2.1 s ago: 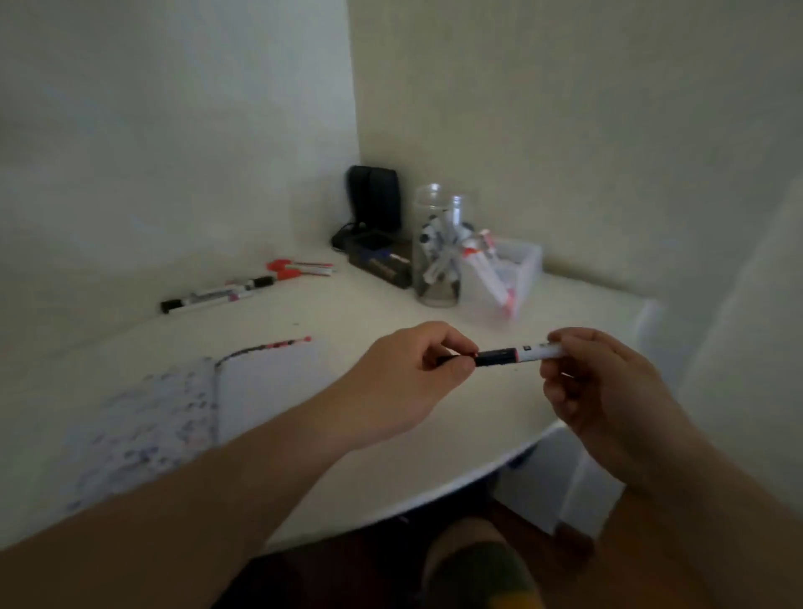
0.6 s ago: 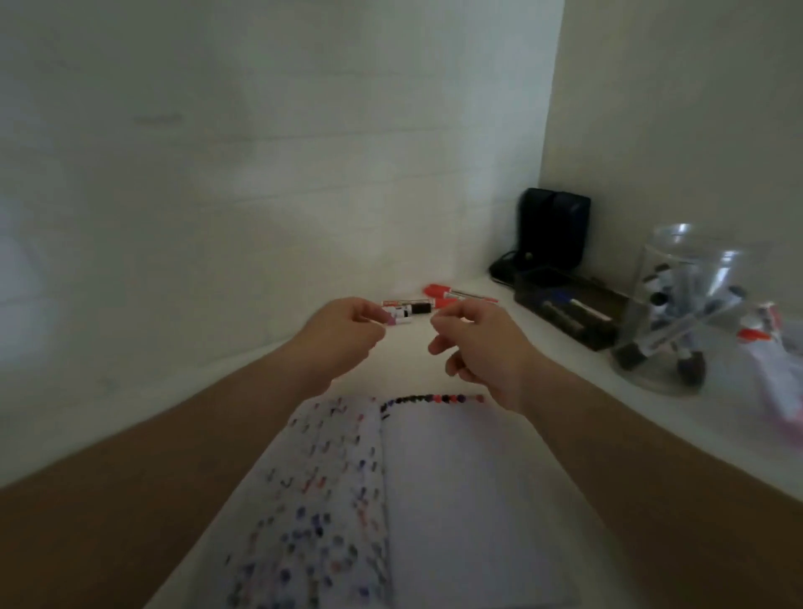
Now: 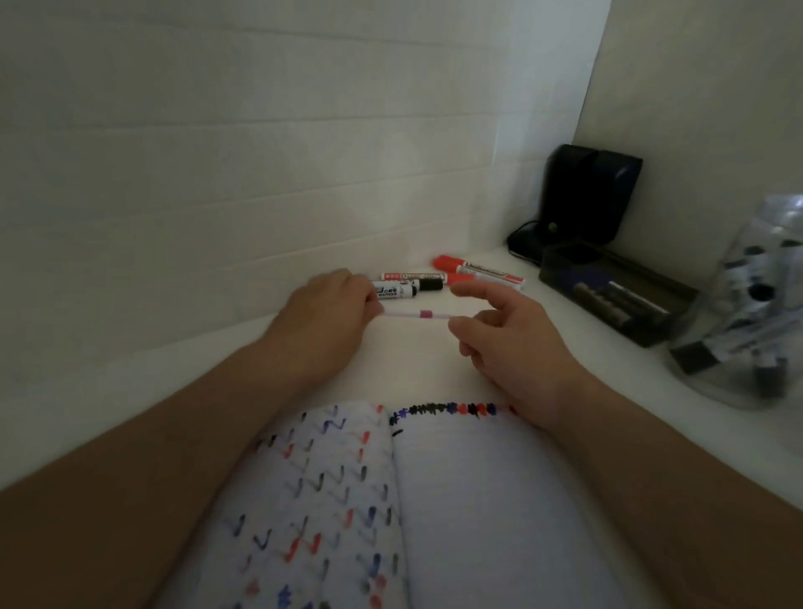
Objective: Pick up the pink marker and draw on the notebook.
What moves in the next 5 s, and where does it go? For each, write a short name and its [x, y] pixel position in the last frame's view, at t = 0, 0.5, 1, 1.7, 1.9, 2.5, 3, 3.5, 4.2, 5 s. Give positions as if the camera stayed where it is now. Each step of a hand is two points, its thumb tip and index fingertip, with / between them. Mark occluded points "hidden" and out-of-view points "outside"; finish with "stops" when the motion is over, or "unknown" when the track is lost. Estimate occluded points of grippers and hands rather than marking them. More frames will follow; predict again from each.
thin white and pink marker: [408, 314] [495, 326] [514, 325] [509, 342] [461, 375] [447, 383] [447, 387] [445, 388] [501, 332] [481, 329]
left hand: [376, 300]/[367, 307] [467, 339]/[455, 337] [476, 323]/[469, 343] [398, 390]/[398, 375] [411, 391]/[409, 386] [405, 413]/[403, 406] [405, 415]/[402, 408] [404, 417]/[404, 410] [401, 336]/[400, 321] [437, 344]/[428, 329]
right hand: [452, 318]/[448, 289] [483, 312]/[479, 310] [495, 308]/[474, 284] [448, 356]/[467, 359] [412, 394]/[425, 395] [410, 401]/[431, 404] [407, 410]/[430, 413] [407, 408]/[426, 411] [464, 322]/[484, 324] [508, 324]/[477, 326]

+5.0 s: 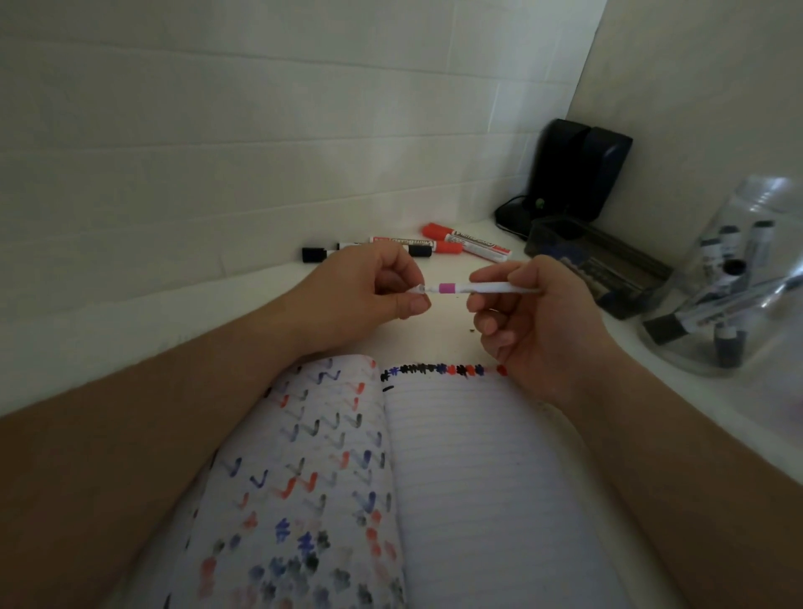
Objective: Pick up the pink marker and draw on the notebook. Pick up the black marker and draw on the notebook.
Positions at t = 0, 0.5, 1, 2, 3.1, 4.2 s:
thin white and pink marker: [477, 288] [456, 272] [470, 258] outside hidden hidden
black whiteboard marker: [336, 254] [336, 254] [336, 254] [336, 254] [336, 254] [520, 308]
left hand: [430, 304]/[421, 289] [415, 243]/[426, 272] [444, 221]/[437, 255] outside [345, 284]/[366, 261] [453, 326]/[487, 290]
right hand: [500, 287]/[471, 287] [474, 262]/[467, 269] [480, 253]/[475, 258] outside [462, 270]/[465, 289] [456, 272]/[415, 294]

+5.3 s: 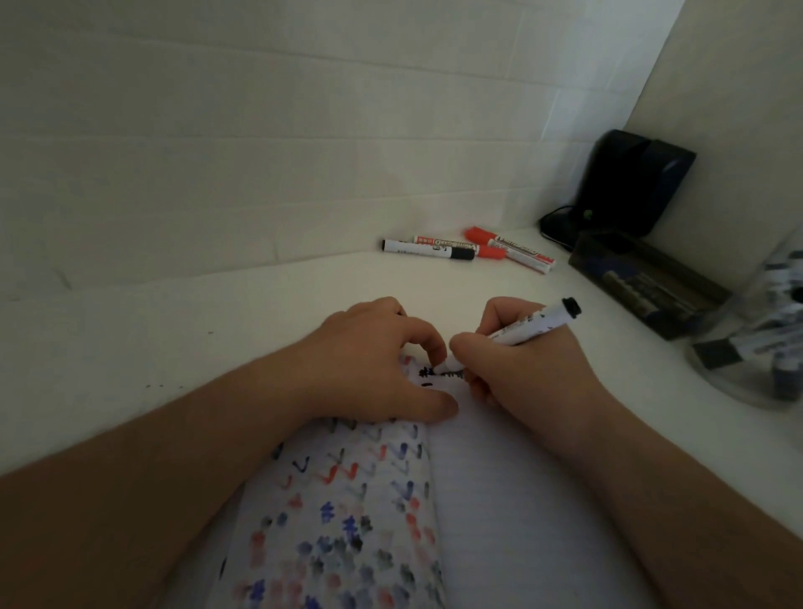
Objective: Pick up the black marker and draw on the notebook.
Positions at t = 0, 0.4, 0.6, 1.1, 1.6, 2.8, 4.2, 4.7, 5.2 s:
black whiteboard marker: [512, 334] [502, 338] [506, 339] [507, 339] [504, 339] [523, 306] outside hidden hidden
left hand: [462, 406]/[449, 358] [460, 405]/[448, 360] [459, 405]/[449, 358] [460, 405]/[449, 359] [462, 405]/[451, 359] [440, 306]/[447, 296] outside outside [644, 346]/[661, 327]
right hand: [458, 347]/[478, 354] [450, 353]/[472, 363] [458, 352]/[484, 361] [458, 351]/[480, 358] [457, 354]/[479, 362] [535, 301]/[505, 296] outside outside [745, 325]/[710, 322]

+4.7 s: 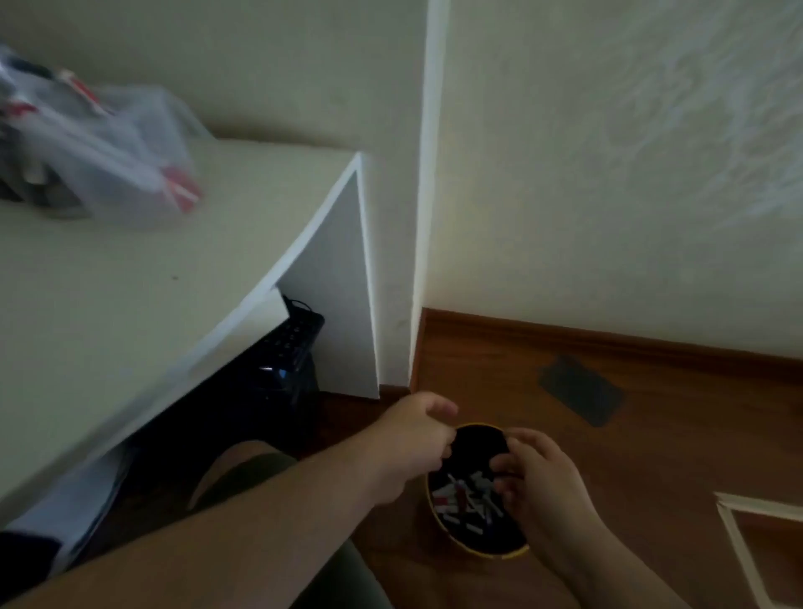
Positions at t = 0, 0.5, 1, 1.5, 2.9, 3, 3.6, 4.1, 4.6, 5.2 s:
left hand: [450, 434]/[464, 411] outside outside outside outside outside outside outside outside outside
right hand: [511, 437]/[500, 434] outside outside outside outside outside outside outside outside outside

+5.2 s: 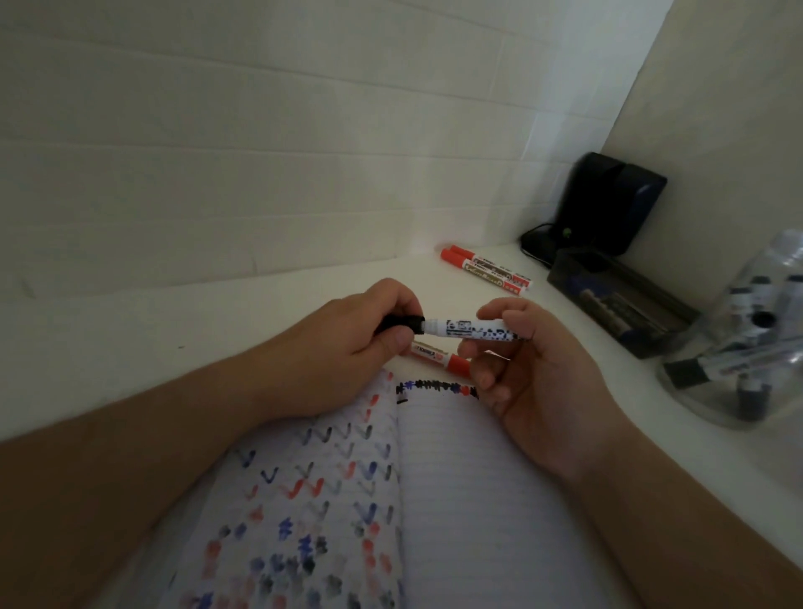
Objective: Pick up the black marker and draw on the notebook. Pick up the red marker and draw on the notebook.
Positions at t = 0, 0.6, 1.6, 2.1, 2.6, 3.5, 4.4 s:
black marker with patterned white barrel: [457, 328] [464, 314] outside outside outside hidden hidden
red-capped white marker: [434, 357] [434, 357] [434, 357] [434, 357] [434, 357] [434, 357] [519, 337]
left hand: [408, 330]/[422, 326] [413, 291]/[403, 305] outside unknown
right hand: [492, 322]/[481, 321] [491, 296]/[479, 317] outside unknown

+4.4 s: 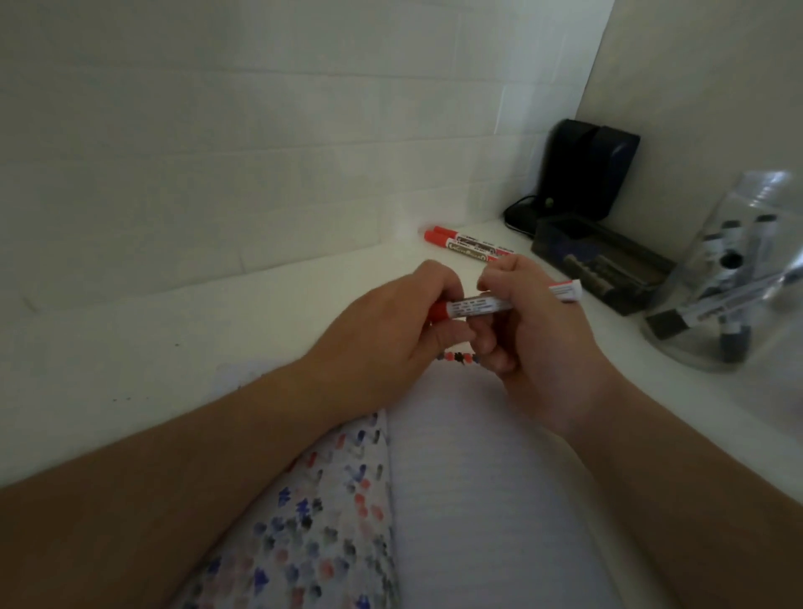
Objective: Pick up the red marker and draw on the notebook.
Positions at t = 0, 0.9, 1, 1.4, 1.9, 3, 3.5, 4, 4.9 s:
red-capped white marker: [496, 303] [493, 299] [507, 292] [486, 317] [466, 329] [463, 334] [478, 319] [488, 298] [502, 287]
left hand: [472, 322]/[453, 306] [481, 340]/[463, 290] [453, 368]/[419, 282] [419, 394]/[400, 355] [412, 395]/[396, 357] [412, 395]/[394, 359] [414, 395]/[401, 323] [387, 315]/[392, 294] [477, 276]/[468, 289]
right hand: [480, 280]/[486, 290] [483, 280]/[473, 269] [494, 273]/[478, 270] [421, 329]/[446, 329] [412, 338]/[433, 348] [416, 346]/[440, 353] [421, 327]/[444, 334] [483, 295]/[454, 295] [520, 268]/[512, 288]

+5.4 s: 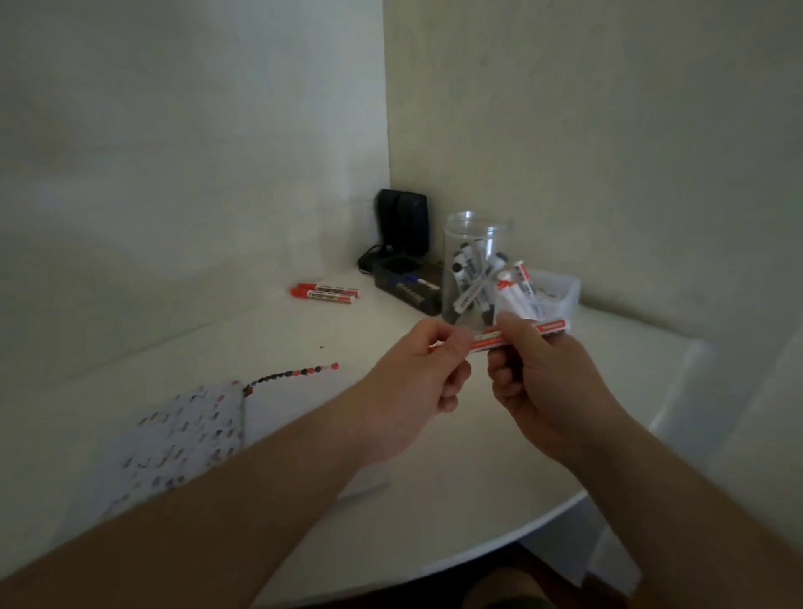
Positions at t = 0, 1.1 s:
left hand: [469, 336]/[467, 352] [271, 339]/[283, 347]
right hand: [500, 315]/[491, 336] [327, 299]/[338, 301]

